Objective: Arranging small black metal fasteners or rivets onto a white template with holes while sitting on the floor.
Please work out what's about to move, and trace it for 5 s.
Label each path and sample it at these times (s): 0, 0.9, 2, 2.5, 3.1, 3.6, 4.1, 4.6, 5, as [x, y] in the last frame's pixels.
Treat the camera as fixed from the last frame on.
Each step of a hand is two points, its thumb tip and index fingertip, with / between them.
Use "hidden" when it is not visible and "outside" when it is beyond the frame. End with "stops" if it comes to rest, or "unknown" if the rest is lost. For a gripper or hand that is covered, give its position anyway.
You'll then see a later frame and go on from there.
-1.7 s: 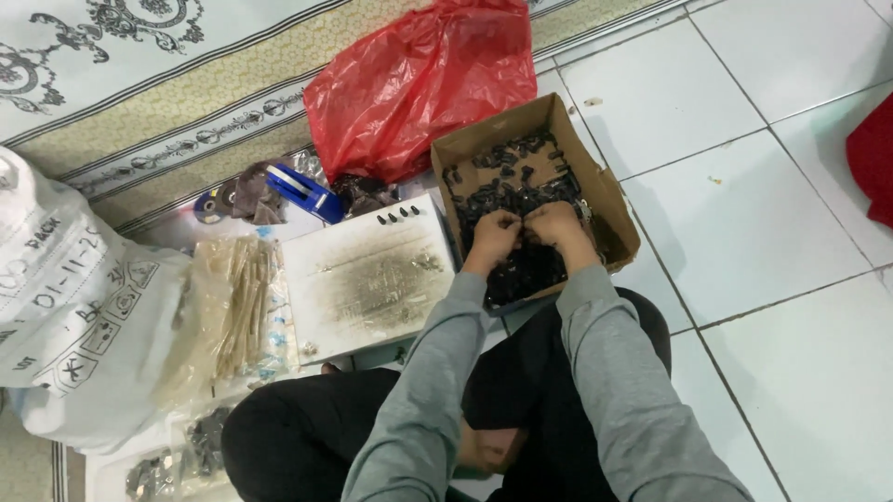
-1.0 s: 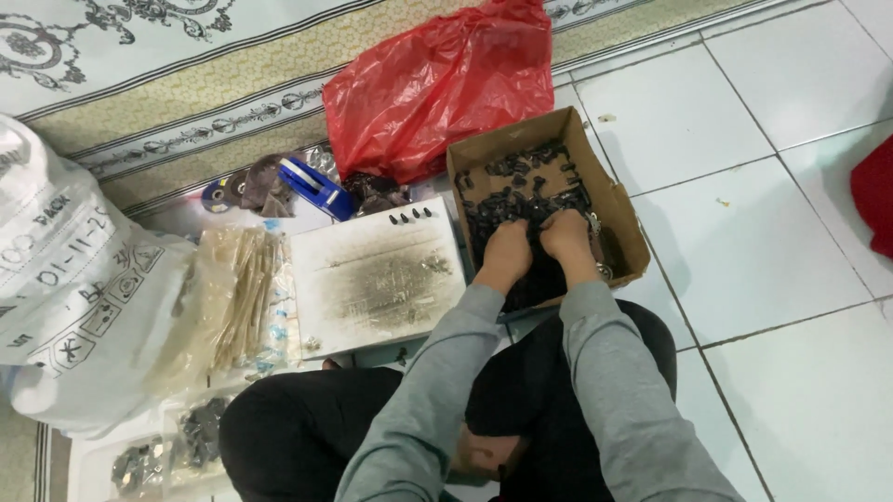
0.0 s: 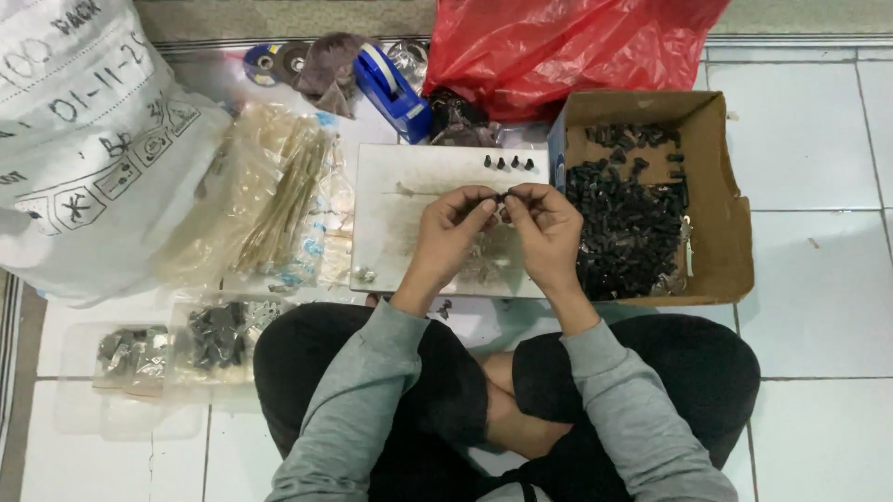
small black fastener: [497, 199] [501, 209] [502, 206] [503, 206] [500, 206] [472, 158] stops
left hand: [491, 204]/[495, 198] [498, 214]/[500, 204] [499, 210]/[499, 202] [496, 201]/[501, 205] [497, 215]/[505, 202] [476, 167]/[476, 153] [479, 164]/[477, 150] [478, 164]/[474, 147] [488, 175]/[479, 196]
right hand: [509, 200]/[511, 194] [511, 216]/[507, 206] [512, 210]/[504, 213] [509, 213]/[509, 207] [505, 212]/[505, 207] [495, 219]/[493, 205] [492, 225]/[489, 209] [491, 227]/[488, 211] [490, 241]/[495, 240]

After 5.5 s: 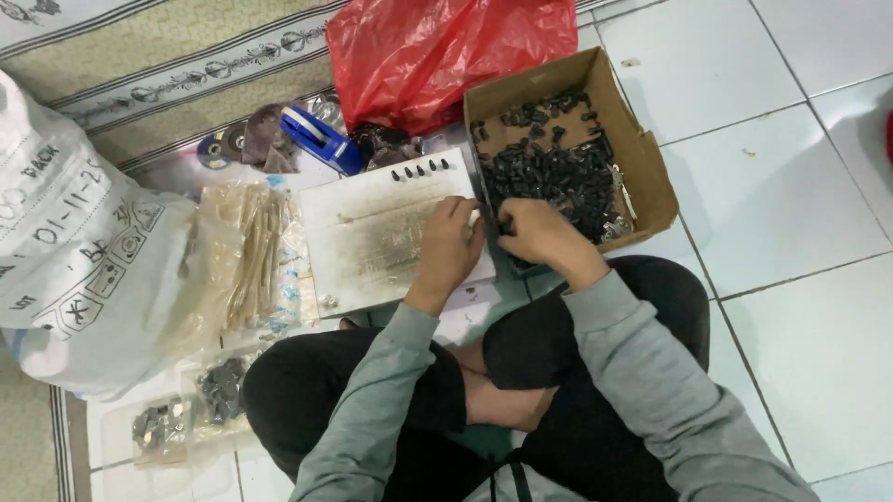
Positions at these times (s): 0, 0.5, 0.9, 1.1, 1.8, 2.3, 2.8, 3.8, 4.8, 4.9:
small black fastener: hidden hidden hidden hidden hidden hidden hidden hidden [446, 219] [419, 223]
left hand: [481, 220]/[480, 207] [542, 193]/[545, 195] [541, 198]/[544, 198] [549, 192]/[551, 192] [542, 186]/[541, 184] [531, 189]/[536, 172] [518, 196]/[524, 187] [547, 188]/[550, 180] [442, 227]/[448, 213] [416, 228]/[419, 219]
right hand: [506, 240]/[504, 224] [565, 216]/[565, 199] [565, 205]/[565, 189] [570, 204]/[569, 192] [564, 195]/[566, 198] [566, 202]/[561, 198] [560, 196]/[553, 200] [556, 191]/[555, 190] [512, 186]/[509, 190] [478, 200]/[474, 201]

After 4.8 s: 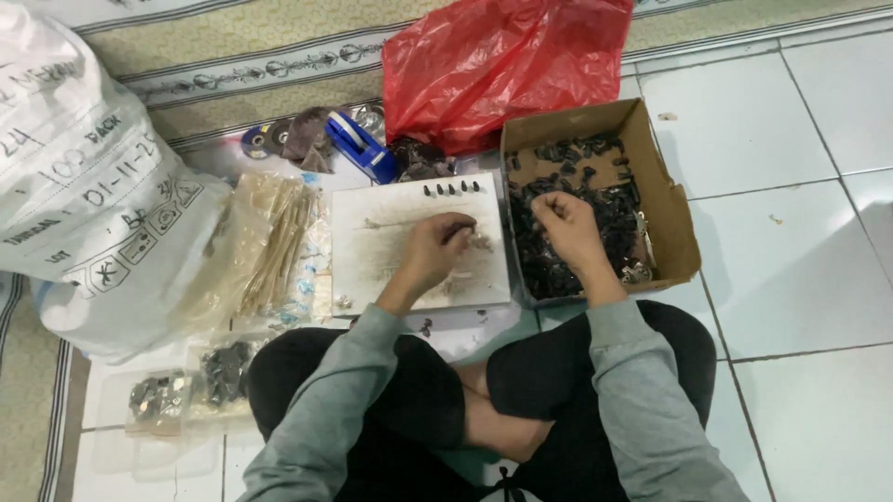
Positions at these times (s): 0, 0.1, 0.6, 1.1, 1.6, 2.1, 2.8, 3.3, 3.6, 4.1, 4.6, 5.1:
small black fastener: [470, 227] [445, 227] [447, 219] [450, 220] [455, 226] [458, 222] [445, 212] [427, 188] [428, 187] [429, 187] [434, 179] [434, 179]
small black cap: hidden [498, 210] [458, 216] [455, 219] hidden hidden hidden hidden hidden hidden hidden hidden
left hand: [466, 234]/[473, 222] [440, 232]/[444, 223] [437, 220]/[443, 215] [438, 220]/[445, 212] [443, 222]/[450, 213] [446, 224]/[453, 215] [441, 217]/[442, 207] [427, 194]/[424, 185] [429, 193]/[425, 186] [431, 193]/[426, 184] [430, 193]/[421, 182] [448, 240]/[450, 232]
right hand: [538, 207]/[534, 210] [503, 214]/[500, 215] [464, 218]/[460, 223] [462, 218]/[457, 224] [460, 228]/[457, 233] [462, 222]/[463, 215] [456, 226]/[456, 217] [448, 237]/[443, 225] [447, 242]/[444, 226] [447, 244]/[445, 227] [448, 245]/[445, 227] [461, 265]/[453, 251]

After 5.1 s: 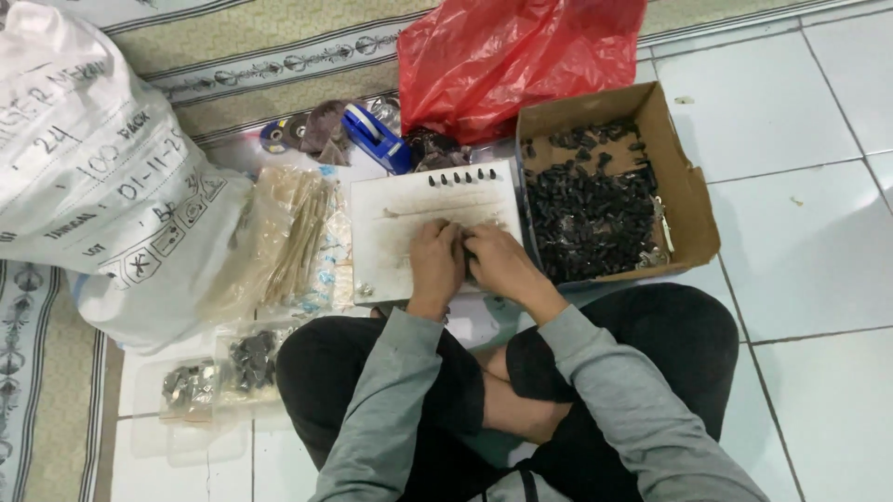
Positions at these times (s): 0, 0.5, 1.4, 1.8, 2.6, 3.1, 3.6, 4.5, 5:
small black fastener: hidden hidden hidden hidden hidden [545, 220] [431, 214] [454, 223] [458, 224]
left hand: [459, 237]/[460, 229] [587, 244]/[586, 244] [581, 240]/[581, 256] [577, 237]/[579, 246] [593, 228]/[598, 228] [541, 225]/[545, 216] [426, 219]/[432, 212] [448, 222]/[452, 216] [451, 225]/[457, 216]
right hand: [471, 262]/[464, 249] [605, 250]/[605, 242] [609, 243]/[605, 246] [604, 240]/[599, 242] [606, 223]/[604, 224] [590, 222]/[587, 219] [471, 213]/[468, 213] [461, 221]/[461, 228] [467, 226]/[463, 228]

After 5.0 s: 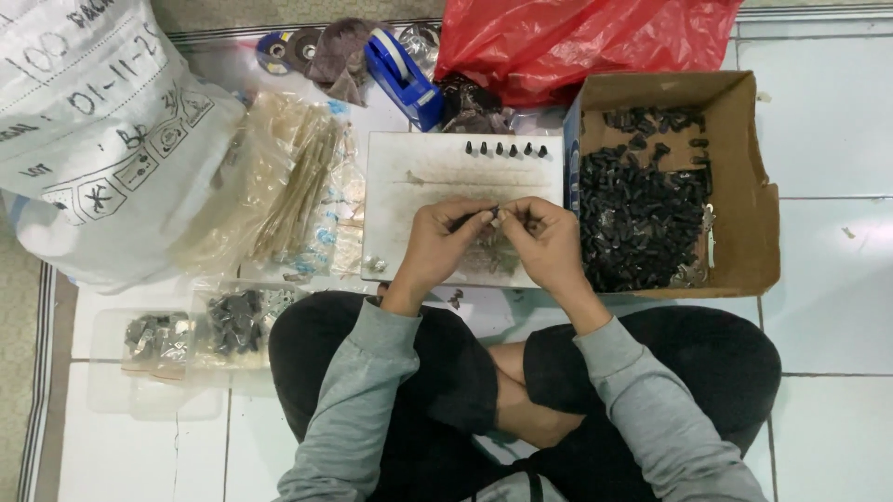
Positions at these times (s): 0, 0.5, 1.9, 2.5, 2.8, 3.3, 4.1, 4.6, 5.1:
small black fastener: [494, 212] [481, 165] [453, 140] [453, 140] [457, 151] stops
left hand: [486, 214]/[493, 202] [439, 192]/[435, 156] [440, 164]/[444, 137] [442, 170]/[443, 139] [449, 191]/[441, 168] [522, 276]/[515, 275] [614, 230]/[616, 238] [634, 223]/[644, 221] [619, 216]/[619, 224]
right hand: [505, 217]/[499, 218] [489, 168]/[492, 167] [452, 153]/[456, 145] [455, 158]/[456, 148] [463, 191]/[466, 177] [552, 292]/[544, 274] [648, 236]/[640, 236] [649, 221]/[643, 225] [641, 216]/[633, 222]

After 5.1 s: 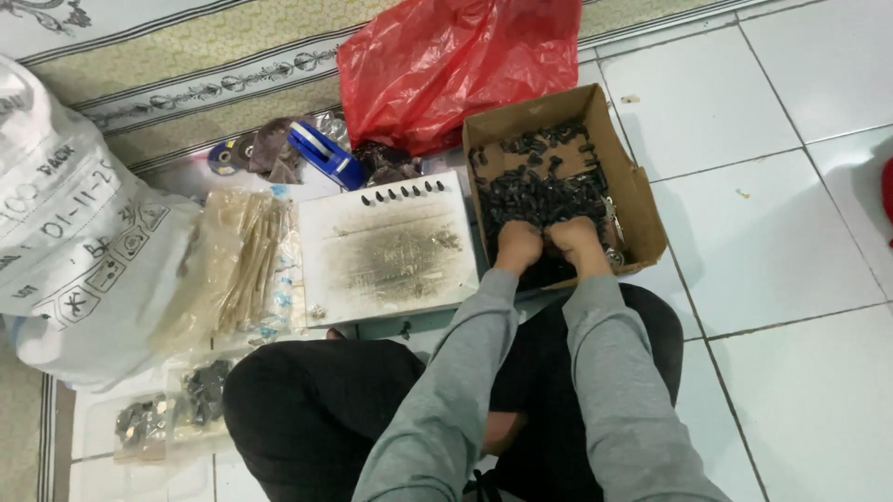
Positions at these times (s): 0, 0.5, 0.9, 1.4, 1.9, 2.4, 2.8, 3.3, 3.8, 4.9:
small black fastener: hidden hidden hidden [415, 246] [413, 248] [418, 248] [426, 250] [424, 247] [410, 236] [358, 207]
small black cap: hidden hidden hidden [475, 223] [428, 244] [428, 248] hidden hidden hidden hidden
left hand: [533, 232]/[537, 239] [531, 235]/[539, 247] [530, 237]/[532, 246] [411, 252]/[415, 239] [405, 251]/[410, 239] [412, 253]/[416, 242] [418, 254]/[421, 245] [414, 250]/[417, 242] [403, 249]/[402, 233] [361, 212]/[359, 205]
right hand: [559, 229]/[557, 235] [566, 227]/[562, 231] [572, 234]/[571, 240] [480, 225]/[474, 225] [435, 244]/[431, 247] [432, 248]/[429, 250] [433, 252]/[430, 253] [429, 251]/[431, 241] [425, 236]/[424, 236] [385, 237]/[375, 208]

